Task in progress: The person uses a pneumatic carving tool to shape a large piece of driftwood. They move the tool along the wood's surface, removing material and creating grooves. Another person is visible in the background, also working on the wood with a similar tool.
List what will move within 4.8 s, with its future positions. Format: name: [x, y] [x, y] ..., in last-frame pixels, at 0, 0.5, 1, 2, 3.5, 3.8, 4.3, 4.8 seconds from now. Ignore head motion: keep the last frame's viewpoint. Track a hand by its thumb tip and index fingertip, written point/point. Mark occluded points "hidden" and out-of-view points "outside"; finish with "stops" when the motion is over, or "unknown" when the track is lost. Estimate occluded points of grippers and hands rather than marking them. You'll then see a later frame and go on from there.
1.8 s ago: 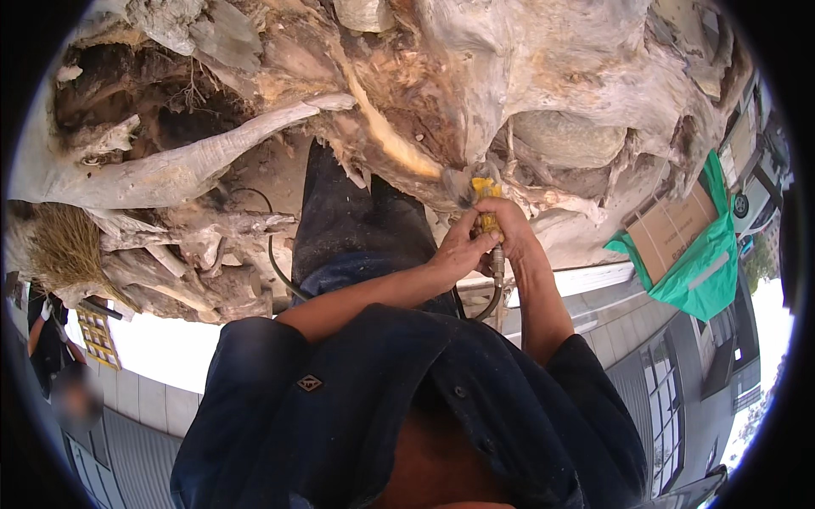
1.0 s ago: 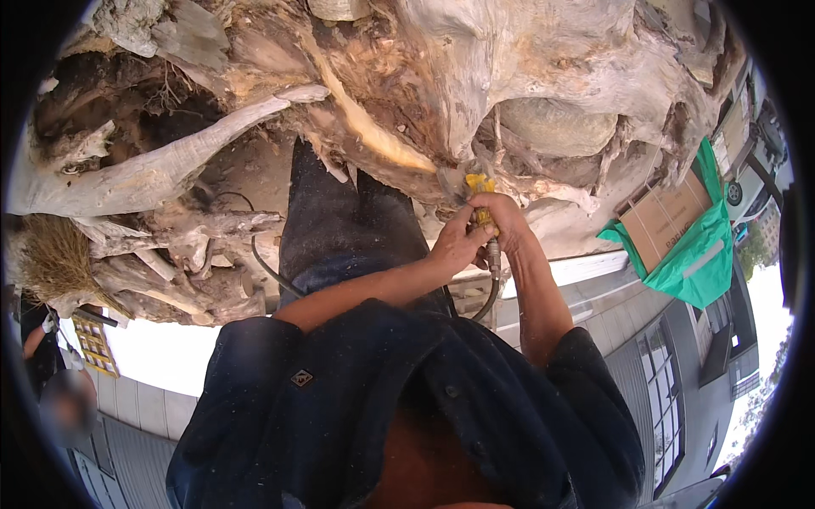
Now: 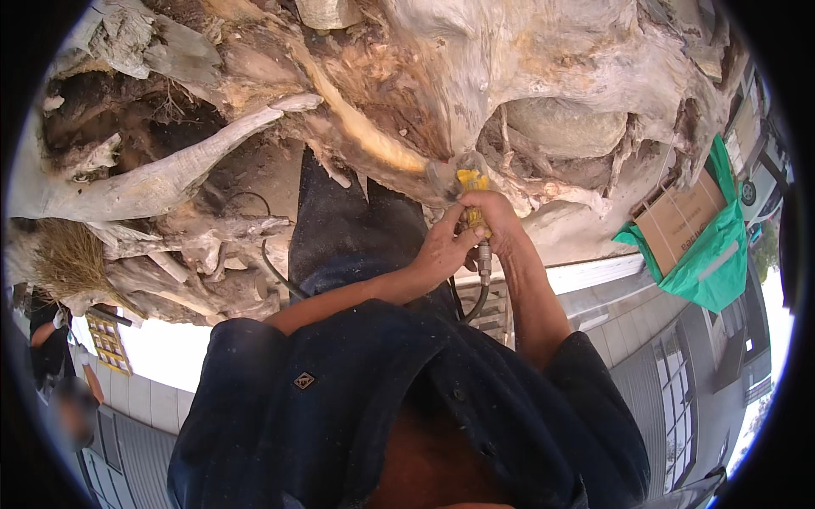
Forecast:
yellow pneumatic grinder: [472, 200] [453, 186] [458, 193] [474, 180] [505, 232] [503, 223] [487, 208] [491, 209]
left hand: [482, 229]/[478, 208] [466, 216]/[455, 196] [467, 221]/[458, 198] [457, 235]/[450, 203] [490, 271]/[476, 267] [500, 239]/[498, 245] [488, 221]/[484, 213] [495, 220]/[489, 210]
right hand: [464, 200]/[460, 201] [441, 184]/[439, 189] [445, 188]/[444, 194] [461, 183]/[456, 183] [499, 230]/[494, 232] [496, 218]/[488, 220] [479, 206]/[471, 207] [483, 207]/[475, 211]

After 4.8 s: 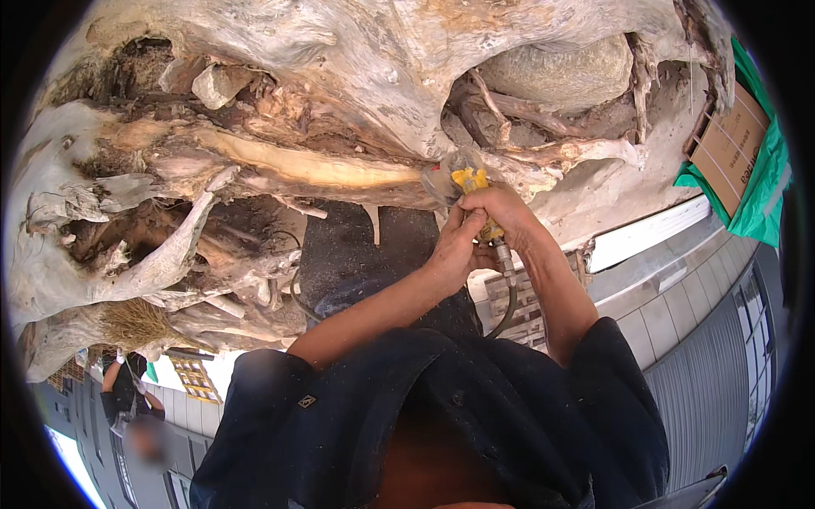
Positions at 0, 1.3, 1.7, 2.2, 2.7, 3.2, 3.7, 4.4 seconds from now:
yellow pneumatic grinder: [478, 200] [429, 195] [400, 198] [420, 192] [414, 199] [411, 199] [408, 197] [384, 191]
left hand: [480, 213]/[480, 200] [436, 217]/[439, 199] [414, 224]/[417, 198] [425, 217]/[432, 197] [419, 221]/[425, 200] [412, 221]/[420, 201] [408, 225]/[417, 202] [388, 217]/[396, 196]
right hand: [466, 201]/[462, 206] [418, 201]/[418, 206] [393, 207]/[393, 208] [410, 201]/[412, 205] [400, 203]/[404, 207] [394, 203]/[397, 206] [394, 206]/[396, 209] [372, 194]/[377, 200]

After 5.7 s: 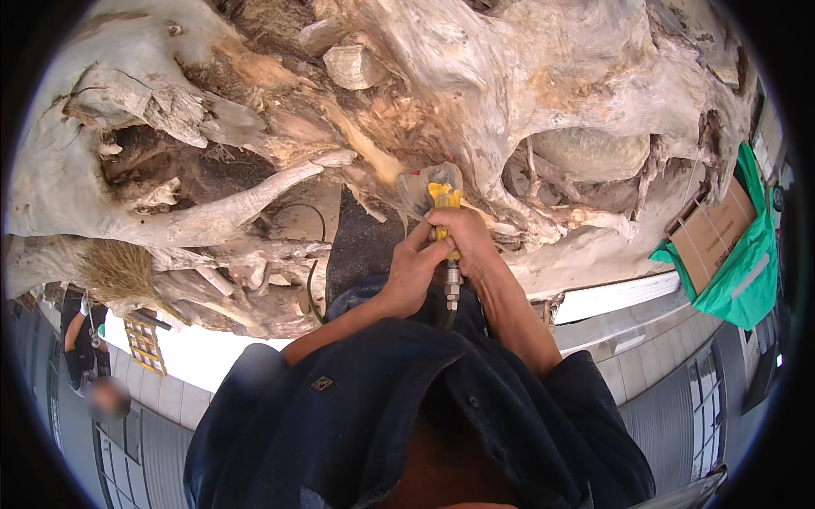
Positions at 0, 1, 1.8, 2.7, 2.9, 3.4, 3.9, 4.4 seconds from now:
yellow pneumatic grinder: [446, 214] [439, 211] [436, 207] [422, 185] [417, 171] [413, 157] [419, 155] [415, 150]
left hand: [448, 239]/[451, 225] [444, 240]/[423, 213] [404, 241]/[406, 238] [423, 205]/[437, 206] [422, 195]/[437, 196] [425, 178]/[432, 177] [432, 177]/[434, 175] [428, 170]/[431, 166]
right hand: [432, 215]/[429, 219] [427, 212]/[424, 218] [420, 204]/[419, 210] [407, 184]/[404, 190] [404, 177]/[401, 182] [402, 159]/[398, 165] [406, 161]/[404, 168] [405, 155]/[402, 159]

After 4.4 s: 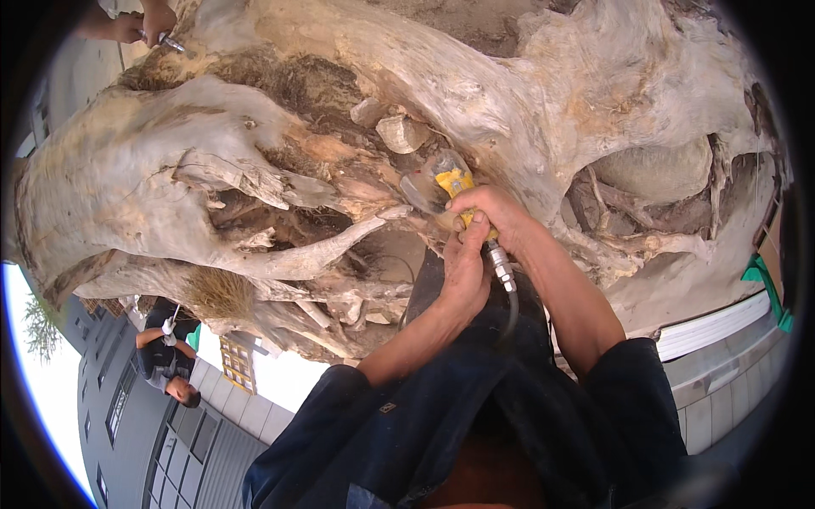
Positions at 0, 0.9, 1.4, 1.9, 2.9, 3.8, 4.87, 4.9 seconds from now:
yellow pneumatic grinder: [462, 196] [464, 193] [470, 200] [471, 193] [462, 183] [478, 208] [461, 188] [469, 198]
left hand: [471, 213]/[480, 208] [482, 210]/[488, 207] [495, 212]/[488, 207] [497, 210]/[494, 207] [495, 209]/[490, 202] [511, 226]/[502, 221] [488, 209]/[480, 206] [494, 216]/[488, 212]
right hand: [453, 201]/[453, 205] [457, 200]/[461, 204] [464, 200]/[461, 204] [467, 194]/[462, 199] [468, 193]/[460, 195] [474, 213]/[474, 223] [464, 201]/[460, 209] [468, 206]/[464, 213]

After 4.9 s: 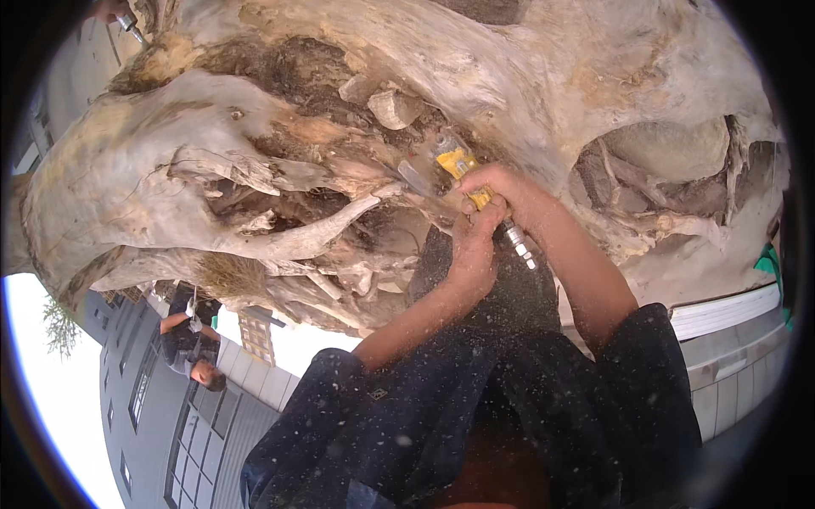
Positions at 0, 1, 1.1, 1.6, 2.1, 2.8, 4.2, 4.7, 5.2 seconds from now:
yellow pneumatic grinder: [467, 176] [482, 197] [479, 193] [471, 193] [473, 192] [485, 201] [495, 213] [580, 245] [607, 280]
left hand: [492, 196]/[488, 189] [505, 220]/[508, 215] [500, 218]/[506, 213] [494, 219]/[501, 216] [496, 220]/[503, 217] [500, 223]/[508, 220] [512, 238]/[521, 235] [536, 324]/[545, 308] [454, 275]/[460, 256]
right hand: [466, 185]/[463, 191] [475, 201]/[472, 207] [472, 198]/[470, 204] [469, 204]/[467, 209] [469, 203]/[467, 207] [474, 205]/[473, 210] [489, 220]/[488, 226] [569, 253]/[555, 237] [606, 278]/[592, 259]

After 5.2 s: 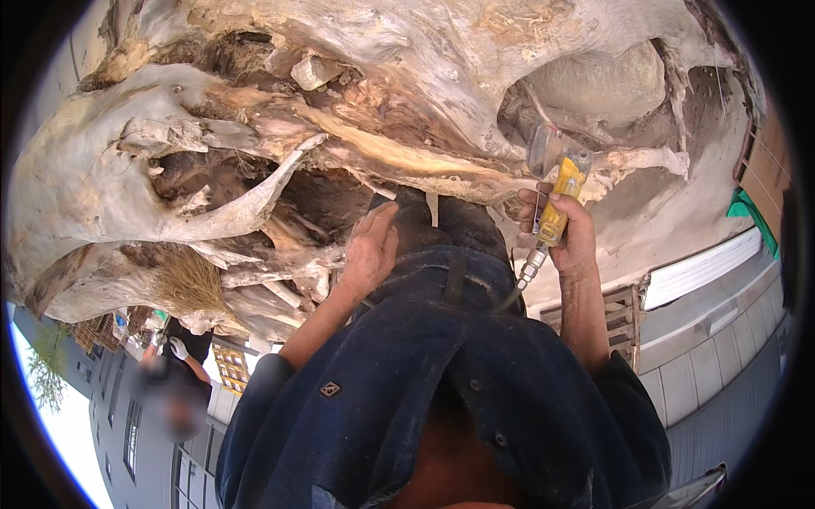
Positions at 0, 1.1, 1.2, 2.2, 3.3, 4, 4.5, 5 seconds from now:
yellow pneumatic grinder: [559, 201] [561, 232] [559, 231] [542, 226] [543, 217] stops
left hand: [391, 229]/[395, 207] [401, 230]/[402, 222] [392, 229]/[393, 221] [310, 165]/[324, 147] [354, 265]/[357, 256] [351, 266]/[351, 258] [364, 246]/[364, 235] [394, 255]/[398, 241]
right hand: [556, 196]/[538, 185] [558, 229]/[547, 220] [556, 228]/[545, 219] [539, 223]/[530, 215] stops

